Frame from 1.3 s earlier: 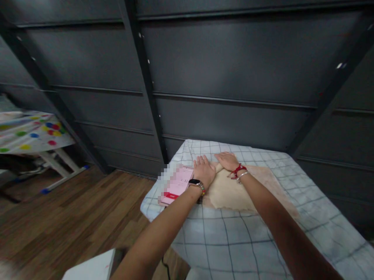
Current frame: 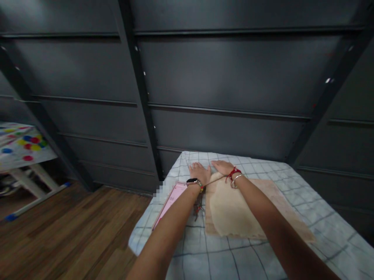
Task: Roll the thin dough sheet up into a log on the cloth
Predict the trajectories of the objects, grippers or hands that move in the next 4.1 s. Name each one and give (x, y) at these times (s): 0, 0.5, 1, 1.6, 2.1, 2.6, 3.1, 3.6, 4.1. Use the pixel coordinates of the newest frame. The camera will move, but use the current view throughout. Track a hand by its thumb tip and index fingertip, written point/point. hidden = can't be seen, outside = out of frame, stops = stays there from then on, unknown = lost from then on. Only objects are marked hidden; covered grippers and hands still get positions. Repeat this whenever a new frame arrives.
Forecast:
wooden rolling pin: (216, 177) (221, 179) (242, 194) (237, 186) (237, 187) (243, 199) (238, 185) (237, 182) (244, 201)
left hand: (209, 167)/(198, 163) (215, 172)/(206, 168) (231, 185)/(224, 178) (224, 171)/(221, 164) (225, 174)/(224, 169) (233, 197)/(231, 186) (231, 166)/(226, 164) (231, 166)/(227, 167) (233, 197)/(228, 187)
right hand: (212, 164)/(211, 166) (220, 171)/(221, 174) (250, 182)/(250, 186) (242, 175)/(238, 172) (245, 178)/(242, 178) (252, 205)/(250, 193) (244, 171)/(243, 167) (244, 168)/(242, 170) (253, 204)/(250, 194)

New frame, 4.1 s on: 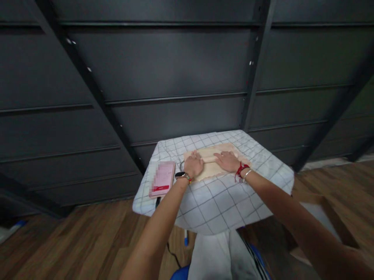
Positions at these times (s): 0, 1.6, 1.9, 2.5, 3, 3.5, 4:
wooden rolling pin: (210, 159) (205, 153) (209, 158) (205, 151) stops
left hand: (202, 159)/(199, 155) (198, 143)/(197, 145) (201, 158)/(200, 153) (197, 143)/(195, 147) (196, 139)/(193, 145) (195, 138)/(192, 144) (197, 144)/(196, 148)
right hand: (215, 159)/(214, 155) (206, 145)/(204, 145) (210, 163)/(207, 156) (205, 145)/(206, 144) (204, 142)/(204, 143) (203, 142)/(203, 142) (207, 145)/(207, 147)

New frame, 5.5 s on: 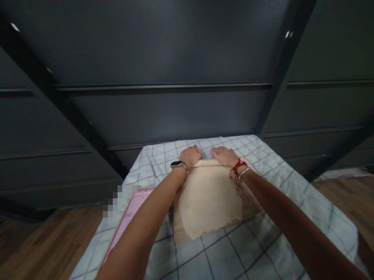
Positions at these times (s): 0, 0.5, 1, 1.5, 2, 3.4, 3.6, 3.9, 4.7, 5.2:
wooden rolling pin: (208, 163) (211, 165) (217, 174) (217, 168) (219, 167) (221, 163) (220, 167) (219, 180) (223, 176) (220, 180)
right hand: (210, 152)/(210, 152) (213, 154)/(215, 156) (223, 184)/(222, 169) (225, 170)/(222, 162) unknown

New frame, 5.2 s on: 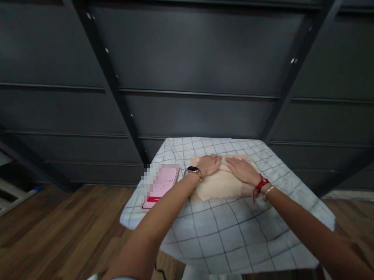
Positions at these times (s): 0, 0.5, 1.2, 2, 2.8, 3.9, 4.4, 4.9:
wooden rolling pin: (226, 168) (229, 164) (231, 166) (226, 167) (227, 171) (216, 179) (216, 180) (214, 171)
left hand: (220, 161)/(221, 159) (223, 152)/(223, 149) (222, 154)/(221, 154) (221, 157)/(222, 154) (220, 160)/(222, 157) (206, 174)/(207, 167) (206, 174)/(203, 166) (200, 162)/(196, 158)
right hand: (227, 166)/(225, 160) (229, 155)/(227, 156) (235, 156)/(234, 151) (229, 166)/(226, 160) (230, 177)/(227, 164) (224, 174)/(221, 169) (221, 177)/(219, 169) (215, 159)/(214, 160)

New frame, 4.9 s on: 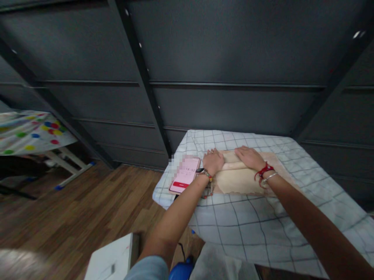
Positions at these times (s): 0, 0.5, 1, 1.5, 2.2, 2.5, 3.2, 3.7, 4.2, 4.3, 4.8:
wooden rolling pin: (234, 166) (237, 174) (229, 167) (226, 164) (225, 162) (225, 162) (228, 164) (231, 165) (230, 163) (229, 163) (227, 162)
left hand: (220, 155)/(216, 151) (225, 170)/(220, 160) (218, 166)/(212, 157) (215, 163)/(210, 156) (213, 160)/(206, 155) (212, 160)/(206, 155) (218, 164)/(212, 158) (226, 168)/(219, 161) (225, 165)/(217, 160) (224, 164)/(216, 160) (222, 161)/(215, 158)
right hand: (236, 154)/(235, 154) (243, 177)/(239, 171) (231, 160)/(226, 157) (224, 152)/(221, 151) (221, 152)/(218, 151) (221, 151)/(218, 151) (227, 155)/(224, 154) (232, 157)/(228, 157) (229, 154)/(225, 155) (228, 153)/(225, 155) (226, 153)/(221, 154)

